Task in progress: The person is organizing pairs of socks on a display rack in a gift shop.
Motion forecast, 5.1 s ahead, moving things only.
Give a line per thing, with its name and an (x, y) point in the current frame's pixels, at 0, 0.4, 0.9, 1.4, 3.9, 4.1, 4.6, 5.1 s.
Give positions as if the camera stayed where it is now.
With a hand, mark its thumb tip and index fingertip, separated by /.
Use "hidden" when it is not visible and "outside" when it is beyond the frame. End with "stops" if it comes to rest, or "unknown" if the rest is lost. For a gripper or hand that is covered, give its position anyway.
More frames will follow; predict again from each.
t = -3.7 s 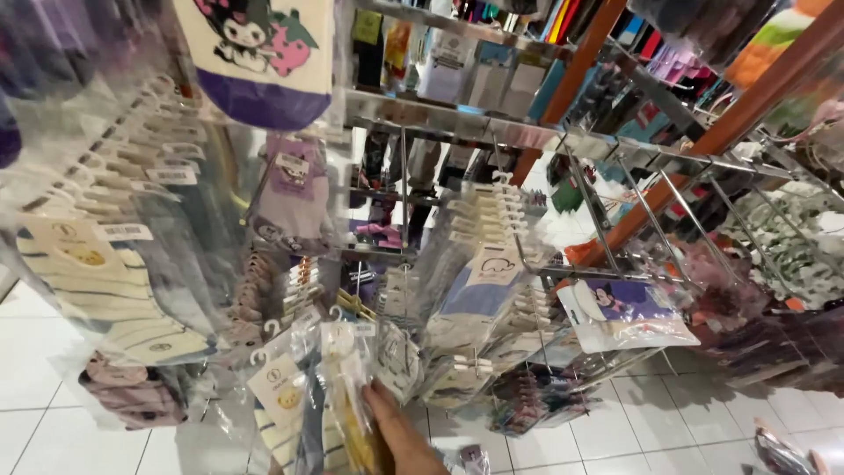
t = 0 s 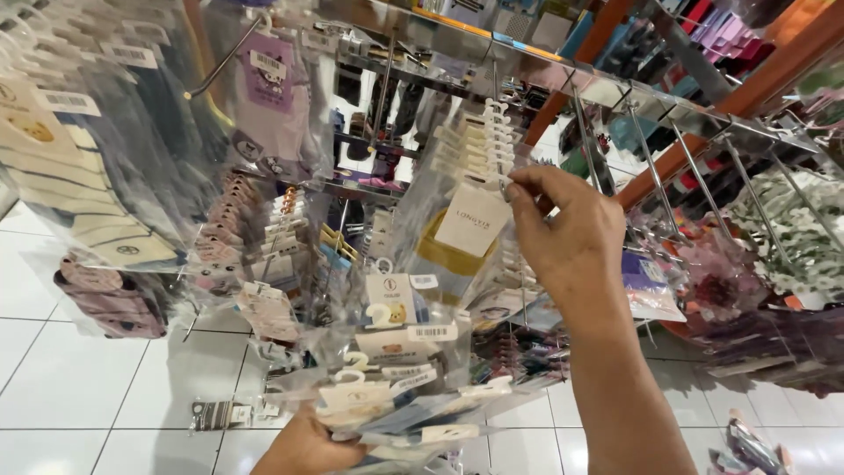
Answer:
bundle of packaged socks: (389, 389) (389, 374) (367, 358) (383, 358) (193, 358) (192, 335) (188, 300) (205, 349)
blue bear-label sock pack: hidden (434, 358) (403, 348) (424, 336) (230, 152) (171, 116) stops
cream striped sock pack: hidden (422, 426) (411, 407) (423, 406) (248, 423) (226, 391) (186, 369) (269, 198)
left hand: outside/(371, 456) (374, 418)/(358, 355) (374, 405)/(375, 353) (380, 422)/(381, 362) (127, 470)/(136, 423) (175, 387)/(192, 340) (191, 369)/(207, 331) (155, 447)/(166, 425)
right hand: (513, 190)/(519, 173) (516, 200)/(531, 180) (471, 323)/(479, 280) (479, 317)/(477, 289) (283, 115)/(307, 87) (275, 154)/(327, 95) (244, 325)/(271, 295) (327, 177)/(348, 158)

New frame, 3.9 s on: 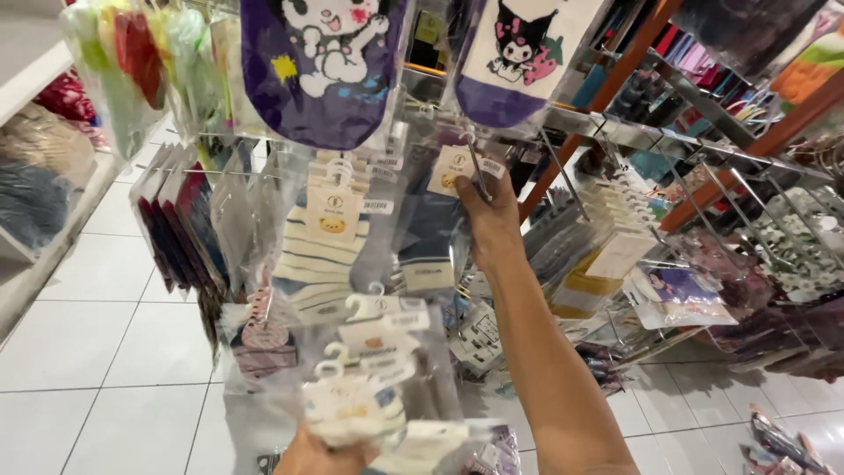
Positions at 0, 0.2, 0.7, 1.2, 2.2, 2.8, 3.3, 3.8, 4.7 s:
bundle of packaged socks: (369, 396) (398, 375) (401, 345) (344, 388) (467, 397) (467, 398) (465, 403) (461, 371) (436, 415)
blue bear-label sock pack: (435, 218) (441, 201) (441, 201) (441, 201) hidden hidden hidden hidden hidden
cream striped sock pack: (429, 449) (440, 421) (464, 407) (492, 259) (448, 214) (448, 214) (446, 204) stops
blue bear-label sock pack: hidden hidden hidden hidden (461, 332) (459, 332) (456, 324) (486, 295) (521, 302)
left hand: outside/(342, 461) (397, 422)/(398, 379) (422, 404)/(419, 370) outside/(324, 464) (438, 443)/(446, 393) (434, 445)/(426, 375) (429, 436)/(413, 370) (445, 429)/(446, 388) (420, 454)/(435, 424)
right hand: (458, 181)/(470, 157) (493, 220)/(538, 174) (496, 361)/(505, 335) (527, 234)/(534, 217) (476, 181)/(487, 158) (476, 183)/(487, 160) (488, 201)/(526, 155) (497, 302)/(489, 283) (557, 277)/(565, 235)

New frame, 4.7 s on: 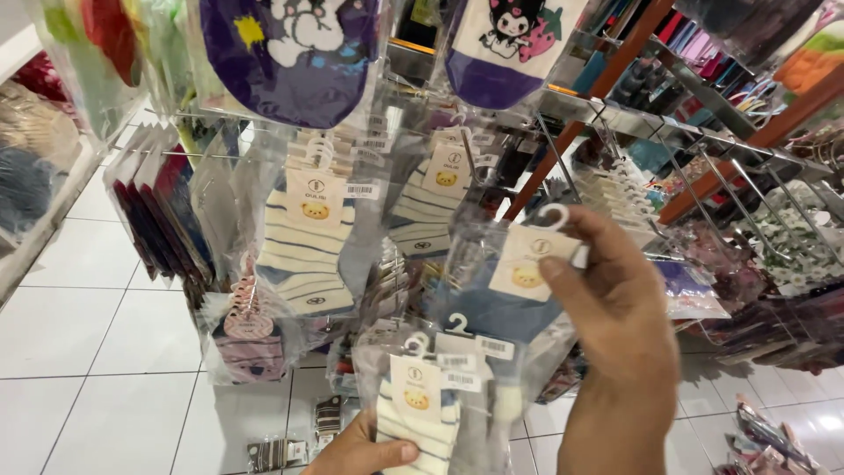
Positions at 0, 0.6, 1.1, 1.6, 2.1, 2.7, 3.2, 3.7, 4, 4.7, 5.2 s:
bundle of packaged socks: (425, 409) (408, 373) (400, 366) (404, 352) (396, 411) (414, 398) (413, 347) (400, 364) (402, 402) hidden hidden
blue bear-label sock pack: (508, 297) (459, 244) (444, 236) (439, 215) (429, 200) (429, 200) hidden hidden hidden hidden hidden
brown sock pack: hidden hidden hidden hidden hidden (458, 296) (456, 243) (431, 216) (431, 216) (431, 216) hidden
brown sock pack: hidden hidden hidden hidden hidden hidden hidden hidden hidden (453, 261) (444, 241)
cream striped sock pack: hidden hidden hidden hidden hidden hidden hidden hidden hidden (402, 347) (371, 345)
left hand: (408, 448)/(424, 418) (398, 383)/(393, 341) (394, 370)/(388, 332) (398, 357)/(387, 314) (390, 424)/(380, 374) (411, 402)/(416, 380) (410, 347)/(408, 322) (395, 363)/(393, 337) (394, 404)/(394, 376) (394, 337)/(398, 321) (372, 362)/(373, 343)
right hand: (547, 272)/(555, 228) (503, 203)/(505, 181) (480, 192)/(484, 171) (469, 170)/(476, 154) (469, 257)/(487, 225) (492, 254)/(490, 239) (487, 193)/(491, 178) (492, 216)/(522, 179) (442, 306)/(432, 281) (494, 216)/(509, 196) (482, 199)/(498, 181)

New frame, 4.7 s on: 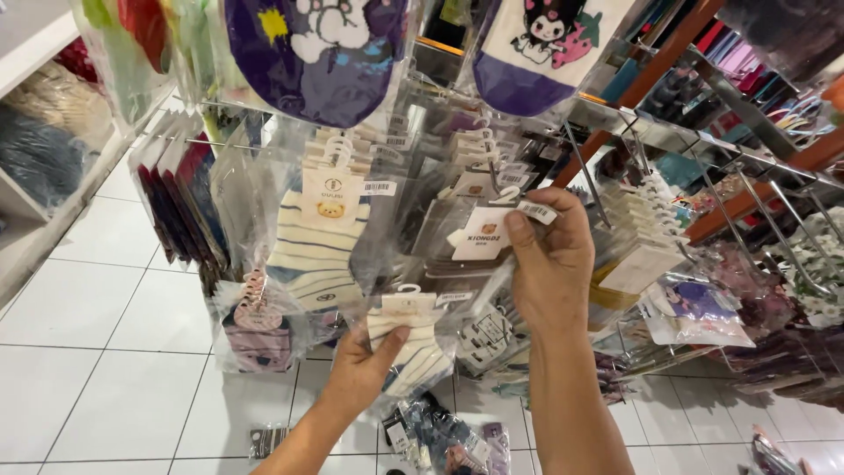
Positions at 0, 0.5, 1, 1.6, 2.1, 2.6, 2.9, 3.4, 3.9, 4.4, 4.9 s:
brown sock pack: (468, 261) (460, 241) (455, 234) (463, 219) hidden hidden hidden hidden hidden hidden hidden
cream striped sock pack: (411, 346) (380, 341) (405, 358) (457, 311) (475, 263) (490, 240) stops
left hand: (404, 335)/(409, 319) (381, 358)/(383, 339) (398, 371)/(397, 339) (440, 335)/(440, 312) (441, 242)/(436, 204) (438, 255)/(417, 204) (473, 232)/(495, 173) (485, 213)/(492, 166) (443, 253)/(452, 185) (452, 198)/(451, 184) (457, 186)/(459, 154)
right hand: (514, 218)/(531, 198) (503, 199)/(520, 182) (497, 193)/(514, 177) (488, 283)/(491, 258) (516, 217)/(524, 194) (514, 219)/(542, 191) (507, 208)/(526, 171) (493, 200)/(511, 159) (514, 225)/(533, 192) (532, 220)/(550, 198) (537, 202)/(560, 174)

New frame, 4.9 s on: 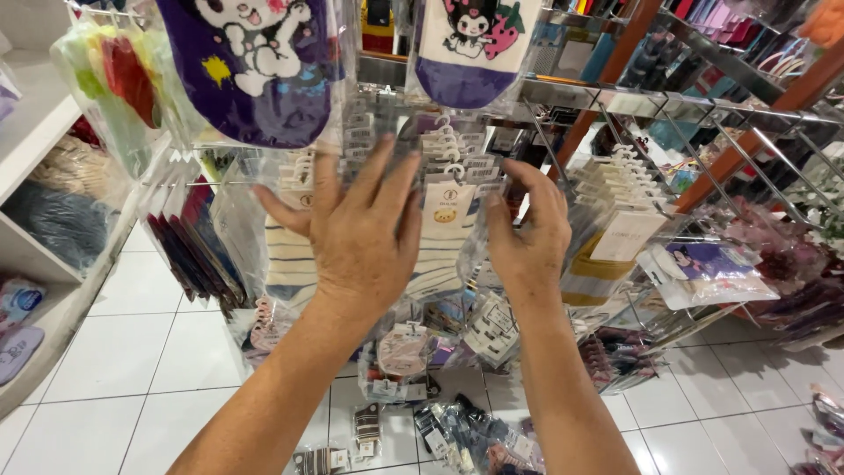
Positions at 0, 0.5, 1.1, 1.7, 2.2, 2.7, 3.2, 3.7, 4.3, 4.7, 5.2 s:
bunch of blue sock packs: hidden hidden hidden hidden (475, 397) (475, 397) (475, 397) (475, 397) (479, 405) (466, 412) (456, 409)
left hand: (415, 193)/(410, 163) (427, 191)/(422, 172) (429, 215)/(419, 181) (443, 209)/(435, 185) outside/(325, 463) outside outside outside (449, 431)/(460, 426) (445, 444)/(448, 442) (444, 444)/(452, 443)
right hand: (499, 195)/(514, 165) (471, 190)/(469, 163) (483, 204)/(493, 168) (476, 217)/(498, 183) outside outside outside outside outside outside outside

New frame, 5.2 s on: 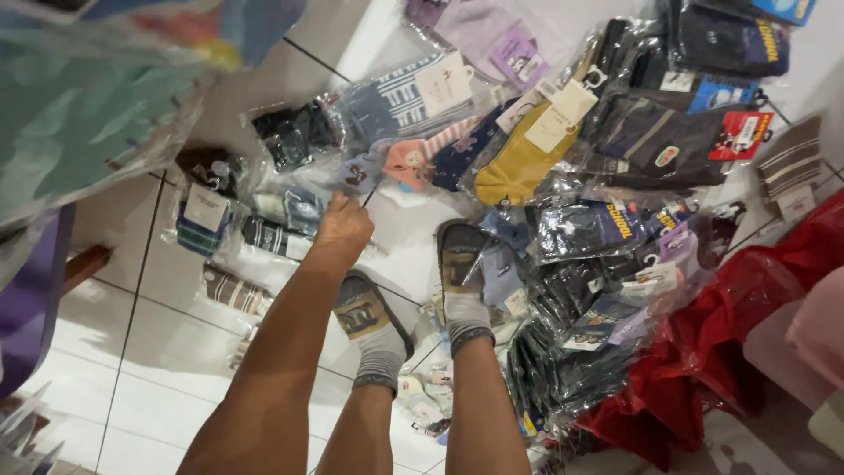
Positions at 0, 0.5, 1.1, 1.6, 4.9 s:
bunch of blue sock packs: (306, 211) (329, 232) (461, 413) (458, 413) hidden
pink striped sock pack: (425, 156) (425, 156) (425, 156) (425, 156) (441, 220)
left hand: (356, 225)/(369, 213) (347, 247)/(349, 252) (422, 416)/(429, 369) (443, 274)/(466, 268) (451, 191)/(444, 147)
right hand: (447, 273)/(463, 252) (448, 270)/(466, 253) (423, 444)/(483, 405) (417, 440)/(456, 402) unknown

